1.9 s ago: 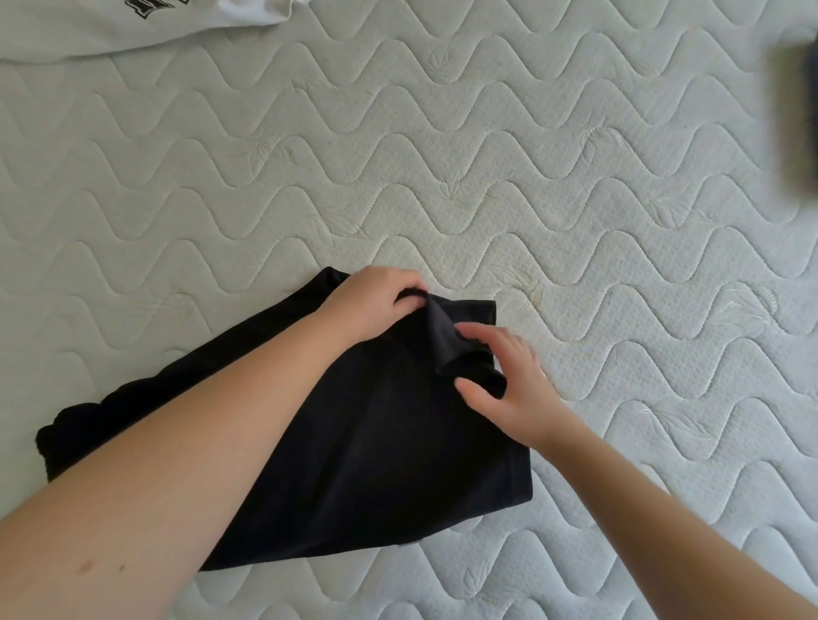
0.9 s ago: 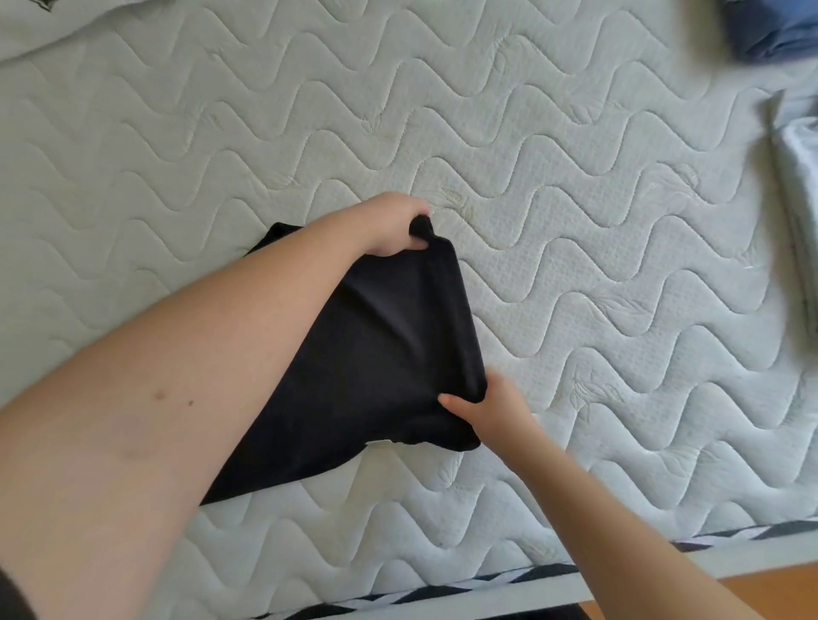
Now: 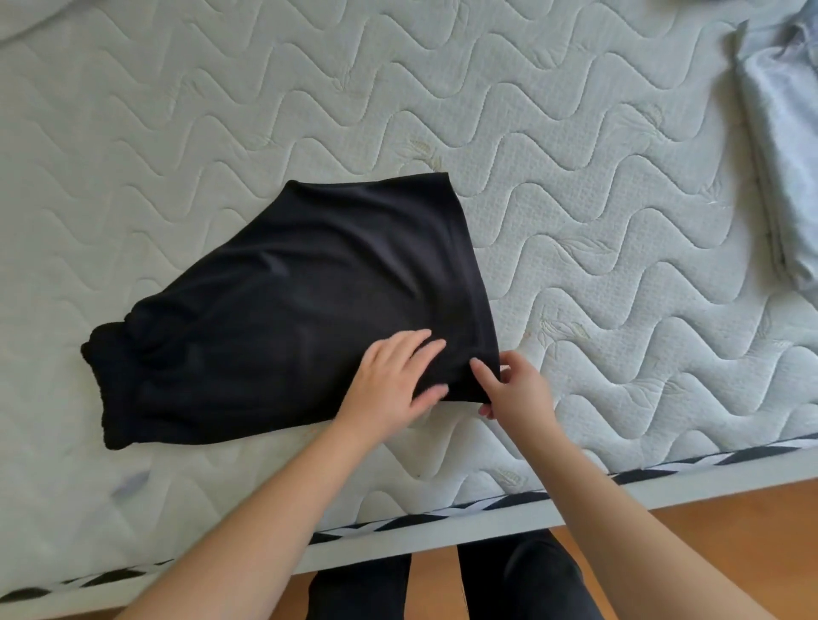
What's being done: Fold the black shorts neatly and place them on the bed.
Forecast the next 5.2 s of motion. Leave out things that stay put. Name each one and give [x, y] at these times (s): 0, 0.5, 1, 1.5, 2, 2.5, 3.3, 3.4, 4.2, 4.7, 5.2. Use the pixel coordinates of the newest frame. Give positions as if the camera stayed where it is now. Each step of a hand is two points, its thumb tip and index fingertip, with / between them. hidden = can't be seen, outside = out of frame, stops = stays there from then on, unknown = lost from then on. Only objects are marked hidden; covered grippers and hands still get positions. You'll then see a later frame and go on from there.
black shorts: [307, 313] [298, 320] [297, 322] [302, 319] [349, 326] [355, 320] [350, 315] [352, 315] [323, 343] [347, 346] [302, 342]
left hand: [442, 382]/[436, 340] [422, 323]/[422, 321] [397, 286]/[400, 310] [467, 391]/[467, 335] [438, 210]/[430, 169] [463, 179]/[456, 158] [337, 199]/[311, 182] [331, 190]/[317, 187] [325, 288]/[335, 274] [346, 308]/[331, 323] [371, 305]/[390, 282]
right hand: [478, 357]/[480, 367] [502, 342]/[491, 319] [478, 344]/[484, 340] [502, 388]/[493, 380] [462, 337]/[485, 333] [488, 333]/[517, 361] [440, 185]/[440, 146] [440, 187]/[440, 157] [505, 261]/[467, 239] [496, 281]/[479, 260] [478, 248]/[487, 250]

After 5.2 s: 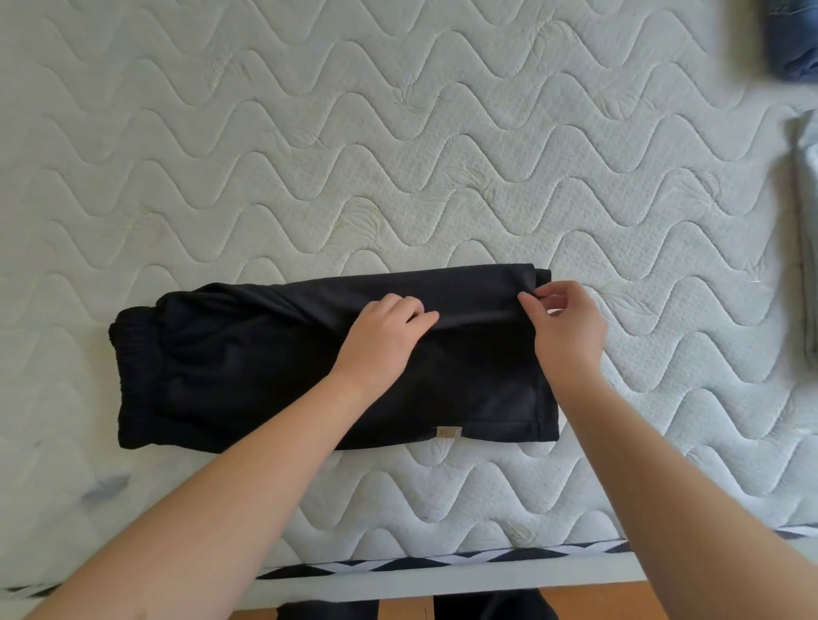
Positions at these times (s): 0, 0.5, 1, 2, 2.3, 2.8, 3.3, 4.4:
black shorts: [326, 362] [310, 362] [370, 369] [403, 347] [399, 353] [321, 399] [311, 369] [314, 357]
left hand: [402, 332]/[426, 310] [385, 304]/[364, 264] [384, 317]/[374, 269] [524, 349]/[539, 305] [511, 295]/[536, 296] [262, 282]/[334, 286] [266, 310]/[286, 309] [265, 312]/[253, 272]
right hand: [526, 292]/[535, 295] [425, 292]/[418, 257] [501, 309]/[537, 267] [616, 308]/[620, 301] [584, 312]/[585, 287] [320, 334]/[312, 293] [326, 323]/[360, 297] [376, 360]/[392, 317]

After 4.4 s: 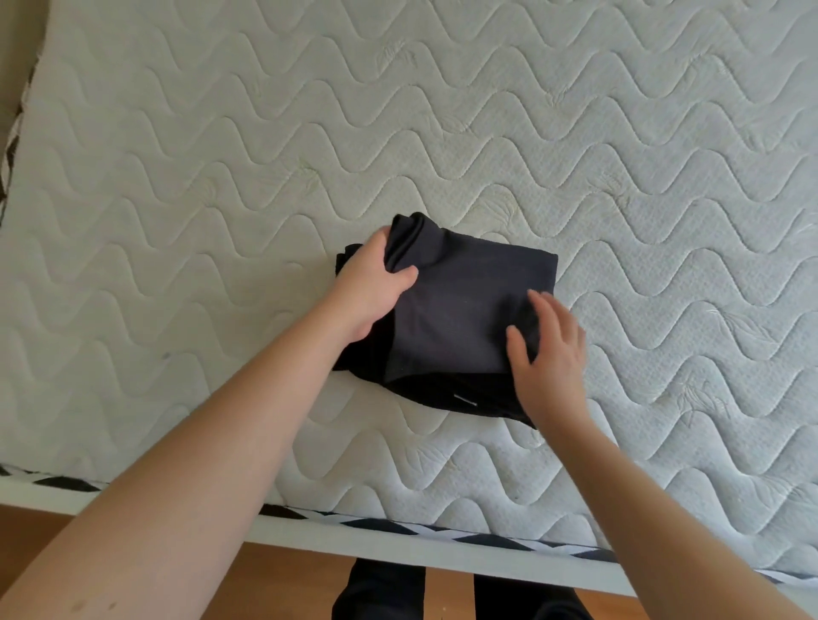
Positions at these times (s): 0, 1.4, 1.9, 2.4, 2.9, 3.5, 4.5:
black shorts: [450, 317] [437, 315] [440, 319] [433, 323] [453, 334] [451, 337] [438, 324]
left hand: [414, 267]/[407, 231] [331, 347]/[331, 352] [366, 316]/[348, 327] [331, 331]/[325, 333] [532, 280]/[510, 250] [527, 251]/[513, 242] [440, 382]/[429, 382]
right hand: [511, 329]/[532, 292] [474, 397]/[467, 396] [502, 353]/[527, 349] [484, 361]/[511, 347] [495, 368]/[514, 396] [515, 382]/[541, 419] [531, 385]/[539, 394]

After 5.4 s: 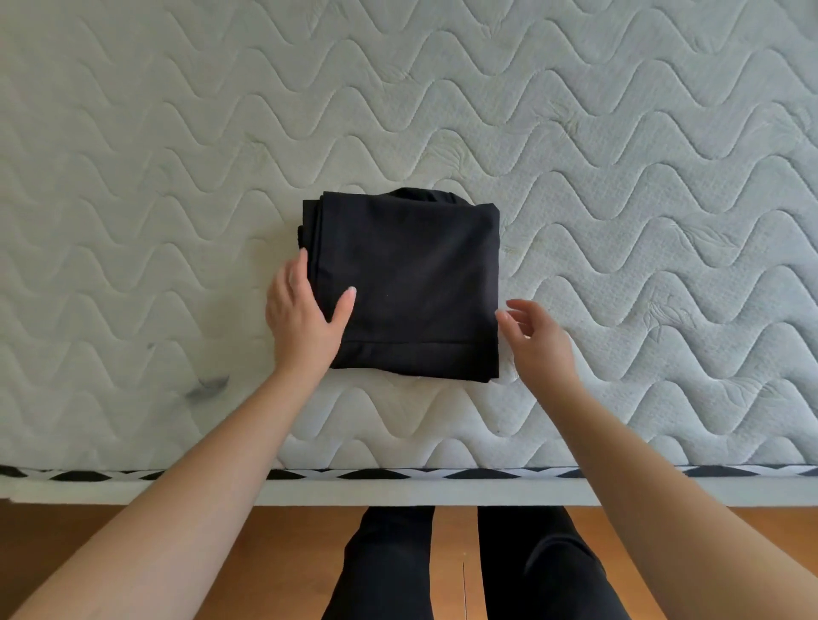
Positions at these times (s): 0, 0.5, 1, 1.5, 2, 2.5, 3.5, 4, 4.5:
black shorts: [403, 284] [402, 283] [459, 56] [481, 240] [480, 240] [480, 227] [483, 233] [479, 237] [479, 253]
left hand: [350, 291]/[308, 259] [340, 235]/[334, 233] [335, 97]/[331, 41] [372, 323]/[410, 289] [413, 240]/[383, 240] [415, 195]/[408, 194] [437, 210]/[420, 205] [423, 249]/[393, 268] [418, 262]/[392, 258]
right hand: [499, 310]/[506, 300] [459, 238]/[472, 234] [570, 82]/[583, 43] [588, 294]/[562, 271] [522, 306]/[508, 321] [525, 278]/[523, 278] [527, 284]/[519, 290] [580, 272]/[583, 266] [553, 290]/[575, 291]

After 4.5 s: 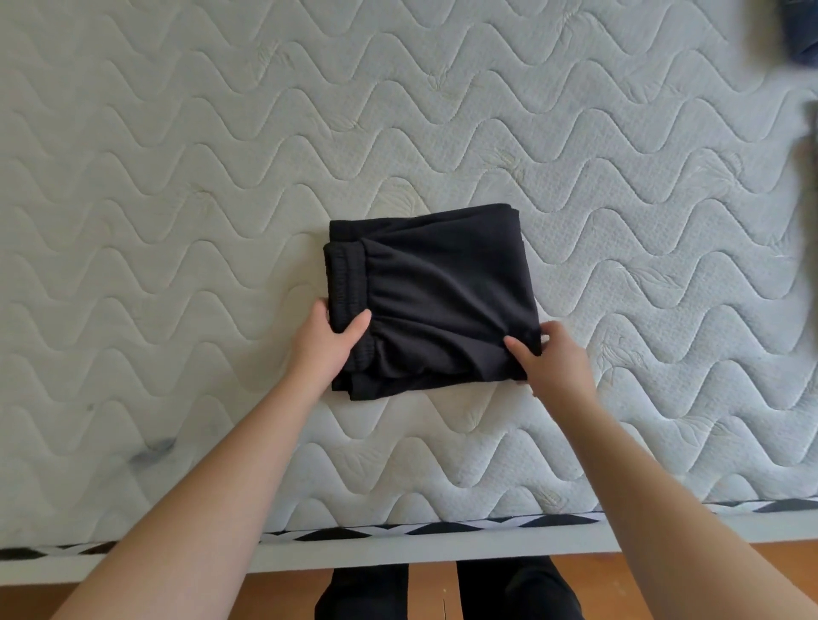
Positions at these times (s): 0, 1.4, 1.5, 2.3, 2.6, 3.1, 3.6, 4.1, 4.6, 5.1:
left hand: [371, 313]/[345, 308] [384, 293]/[352, 277] [386, 296]/[354, 269] unknown
right hand: [506, 337]/[530, 335] [512, 274]/[525, 270] [523, 277]/[534, 275] unknown

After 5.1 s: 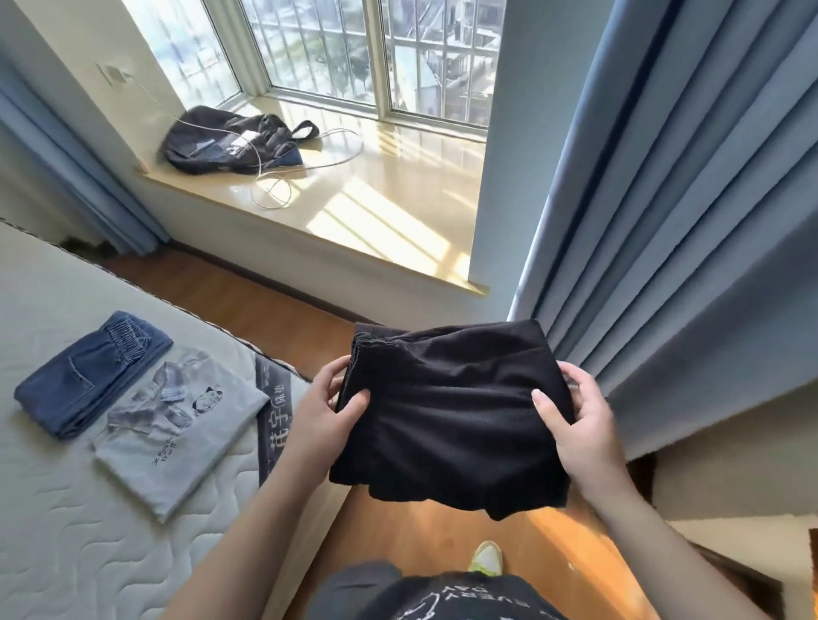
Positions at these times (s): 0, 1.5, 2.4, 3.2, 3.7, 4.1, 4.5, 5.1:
black shorts: [451, 417] [285, 214] [180, 199] [108, 219] [60, 283] [70, 332] [87, 363] [87, 365]
left hand: [367, 391]/[359, 358] [238, 236]/[215, 224] [135, 232]/[108, 216] [68, 255]/[41, 250] [11, 321]/outside [20, 369]/[5, 362] [52, 383]/[30, 402] [38, 384]/[46, 412]
right hand: [534, 391]/[551, 365] [312, 182]/[307, 166] [196, 165]/[188, 155] [112, 191]/[98, 181] [67, 249]/[56, 242] [95, 305]/[95, 301] [100, 333]/[113, 326] [91, 326]/[100, 321]

